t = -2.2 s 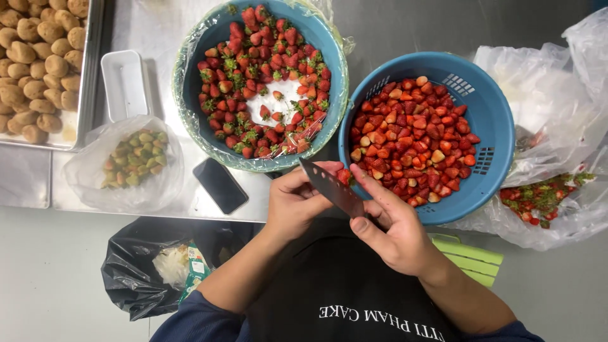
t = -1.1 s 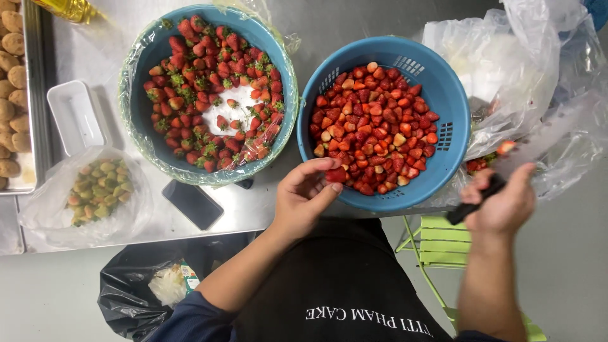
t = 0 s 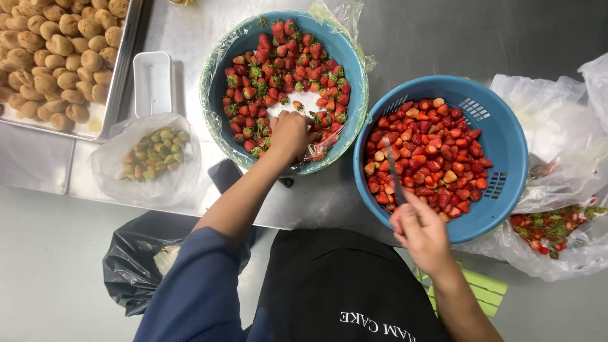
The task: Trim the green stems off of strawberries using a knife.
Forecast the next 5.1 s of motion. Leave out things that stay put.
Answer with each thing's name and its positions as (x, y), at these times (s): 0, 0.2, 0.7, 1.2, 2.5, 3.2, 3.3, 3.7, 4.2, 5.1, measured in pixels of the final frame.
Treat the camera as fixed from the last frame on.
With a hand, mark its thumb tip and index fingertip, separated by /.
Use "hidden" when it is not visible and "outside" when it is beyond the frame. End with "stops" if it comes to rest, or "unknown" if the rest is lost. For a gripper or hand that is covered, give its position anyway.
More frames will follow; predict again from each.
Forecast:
black-handled knife with perforated blade: (396, 185) (366, 190) (352, 201) (362, 209) (449, 198) (574, 251) (564, 251) (523, 194) (410, 180) (357, 200)
small red strawberry: hidden hidden (357, 187) (365, 194) (378, 196) hidden hidden hidden hidden hidden
left hand: (316, 135)/(313, 129) (313, 127)/(309, 121) (348, 199)/(351, 186) (354, 203)/(356, 190) (365, 189)/(381, 185) (387, 170)/(389, 152) (355, 149)/(354, 132) (278, 104)/(286, 80) (301, 92)/(298, 82) (347, 198)/(348, 182)
right hand: (404, 207)/(393, 186) (377, 213)/(373, 188) (361, 228)/(370, 180) (374, 235)/(375, 189) (443, 219)/(451, 189) (607, 250)/(571, 247) (602, 248)/(562, 249) (538, 198)/(507, 183) (421, 186)/(398, 171) (373, 224)/(364, 180)

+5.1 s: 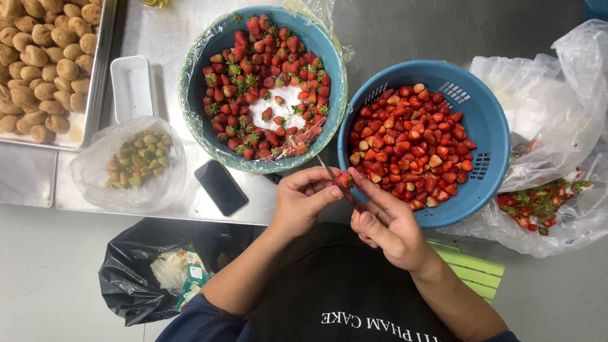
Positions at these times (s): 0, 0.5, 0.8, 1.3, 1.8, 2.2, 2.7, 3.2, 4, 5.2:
black-handled knife with perforated blade: (346, 192) (345, 191) (345, 199) (402, 176) (566, 219) (485, 183) (584, 230) (558, 256) (508, 180) (353, 200)
small red strawberry: (343, 180) (337, 185) (340, 184) (355, 185) (389, 166) (423, 180) hidden hidden hidden hidden
left hand: (337, 190)/(337, 174) (332, 193)/(332, 178) (334, 195)/(334, 181) (349, 193)/(353, 177) (383, 173)/(386, 152) (415, 188)/(419, 173) (396, 152)/(402, 129) (262, 113)/(255, 108) (240, 94)/(237, 91) (349, 200)/(347, 187)
right hand: (363, 215)/(352, 172) (362, 216)/(349, 175) (357, 221)/(348, 178) (407, 197)/(388, 178) (588, 214)/(565, 214) (442, 191)/(498, 163) (525, 218)/(600, 227) (528, 238)/(581, 233) (464, 195)/(489, 163) (364, 228)/(367, 179)

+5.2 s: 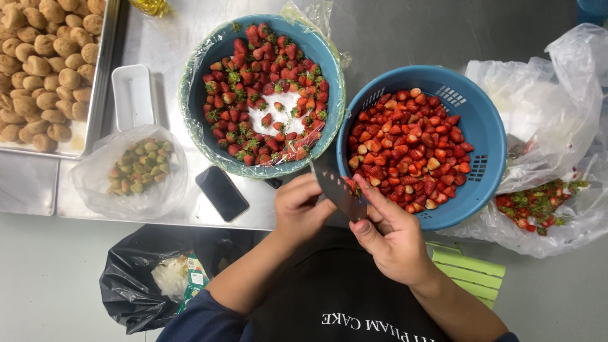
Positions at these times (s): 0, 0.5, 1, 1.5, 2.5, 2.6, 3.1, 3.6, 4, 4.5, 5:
black-handled knife with perforated blade: (346, 198) (476, 196) (551, 213) (479, 179) (418, 176) (413, 179) (420, 188) (381, 217) (387, 221) (423, 193) (536, 216)
small red strawberry: (351, 185) (371, 184) (390, 169) hidden hidden hidden hidden hidden hidden hidden hidden
large red strawberry: hidden hidden hidden hidden (319, 139) (332, 149) (359, 176) (371, 193) (377, 196) (413, 220) (406, 199)
left hand: (343, 198)/(340, 185) (359, 188)/(370, 169) (386, 181)/(395, 151) (257, 99)/(258, 83) (309, 146)/(313, 127) (322, 157)/(327, 137) (355, 186)/(356, 163) (362, 208)/(366, 186) (367, 206)/(375, 188) (404, 225)/(412, 211) (392, 195)/(403, 185)
right hand: (357, 224)/(360, 177) (479, 204)/(470, 187) (570, 213)/(545, 204) (492, 181)/(471, 171) (426, 183)/(410, 169) (421, 186)/(407, 170) (426, 198)/(410, 179) (383, 235)/(395, 182) (389, 240)/(392, 191) (427, 220)/(419, 189) (554, 209)/(545, 199)

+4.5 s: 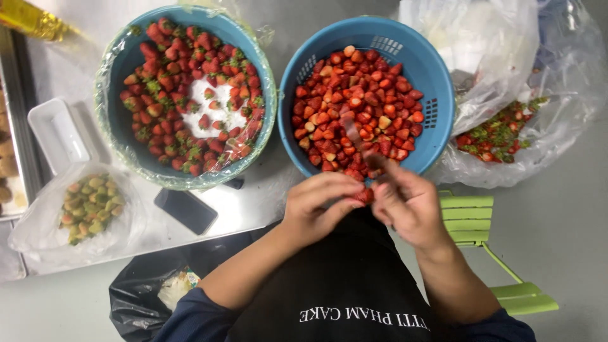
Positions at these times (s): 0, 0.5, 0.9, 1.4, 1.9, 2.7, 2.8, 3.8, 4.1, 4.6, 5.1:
black-handled knife with perforated blade: (371, 161) (506, 141) (406, 173) (462, 182) (517, 169) (520, 122) (533, 144) (541, 121) (506, 122) (527, 165) (503, 164)
large red strawberry: (363, 195) (359, 170) (386, 164) (443, 159) (491, 150) (498, 135) (494, 142) (477, 147) (484, 149) (489, 147) (498, 151)
left hand: (357, 202)/(358, 186) (342, 172)/(354, 157) (380, 176)/(386, 149) (444, 174)/(451, 141) (483, 150)/(493, 137) (492, 147)/(489, 126) (490, 155)/(485, 134) (467, 153)/(463, 135) (474, 153)/(476, 139) (484, 162)/(476, 142) (496, 168)/(492, 156)
right hand: (380, 189)/(367, 157) (521, 129)/(512, 120) (436, 203)/(421, 168) (471, 202)/(466, 154) (519, 189)/(521, 144) (536, 142)/(517, 119) (550, 156)/(529, 124) (556, 140)/(532, 115) (518, 130)/(498, 143) (535, 182)/(533, 130) (514, 184)/(508, 141)

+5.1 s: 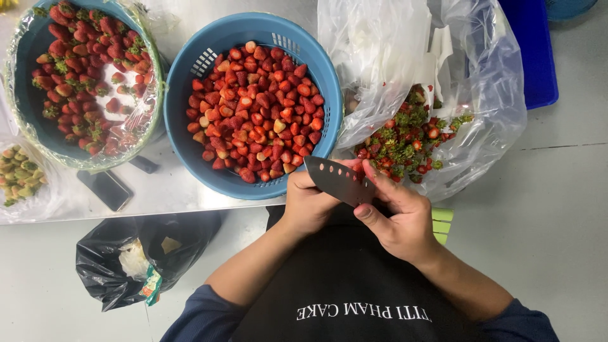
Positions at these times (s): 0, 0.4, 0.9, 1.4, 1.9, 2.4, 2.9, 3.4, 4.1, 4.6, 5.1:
black-handled knife with perforated blade: (353, 188) (396, 162) (408, 141) (411, 149) (355, 192) (348, 211) (362, 203) (358, 211) (357, 181) (387, 158) (418, 146)
large red strawberry: (358, 174) (348, 162) (346, 155) (345, 170) (351, 172) (343, 184) (349, 174) (352, 183) (342, 174) (345, 158) hidden
left hand: (352, 191)/(352, 178) (335, 163)/(340, 145) (336, 159)/(355, 146) (347, 186)/(351, 157) (345, 191)/(347, 167) (337, 192)/(339, 172) (344, 187)/(345, 163) (343, 199)/(347, 170) (340, 183)/(339, 166) (336, 166)/(341, 142) (157, 210)/(26, 178)
right hand: (358, 212)/(366, 165) (393, 185)/(382, 152) (414, 154)/(409, 173) (419, 163)/(411, 135) (368, 208)/(363, 168) (354, 233)/(352, 179) (369, 223)/(373, 164) (365, 231)/(363, 176) (362, 206)/(362, 167) (393, 179)/(398, 144) (415, 165)/(415, 136)

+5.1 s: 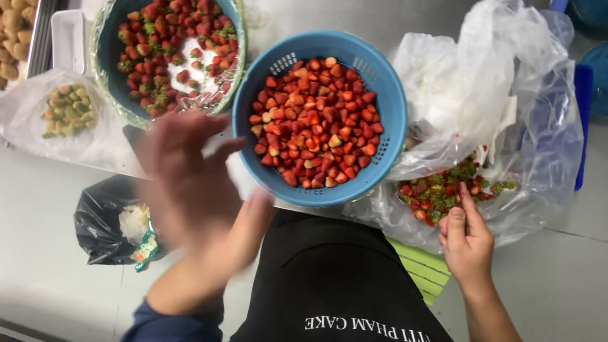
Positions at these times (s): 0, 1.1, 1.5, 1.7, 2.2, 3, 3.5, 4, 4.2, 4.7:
black-handled knife with perforated blade: (458, 195) (418, 176) (241, 117) (165, 111) (184, 144) (184, 157) (184, 166) (263, 156) (409, 208) (441, 200)
red strawberry: hidden hidden (146, 48) (149, 96) (176, 132) (174, 147) (169, 150) (207, 152) (214, 141) (228, 151)
left hand: (265, 189)/(172, 126) (162, 50)/(167, 35) (154, 60)/(148, 39) (154, 111)/(151, 82) (172, 141)/(176, 121) (171, 155)/(175, 137) (168, 159)/(161, 142) (195, 155)/(209, 138) (202, 146)/(215, 125) (216, 157)/(237, 125)
right hand: (451, 212)/(458, 185) (441, 161)/(421, 161) (237, 128)/(241, 113) (160, 124)/(175, 100) (175, 156)/(195, 127) (175, 180)/(199, 142) (173, 190)/(199, 149) (255, 178)/(257, 172) (419, 214)/(391, 206) (450, 198)/(434, 200)

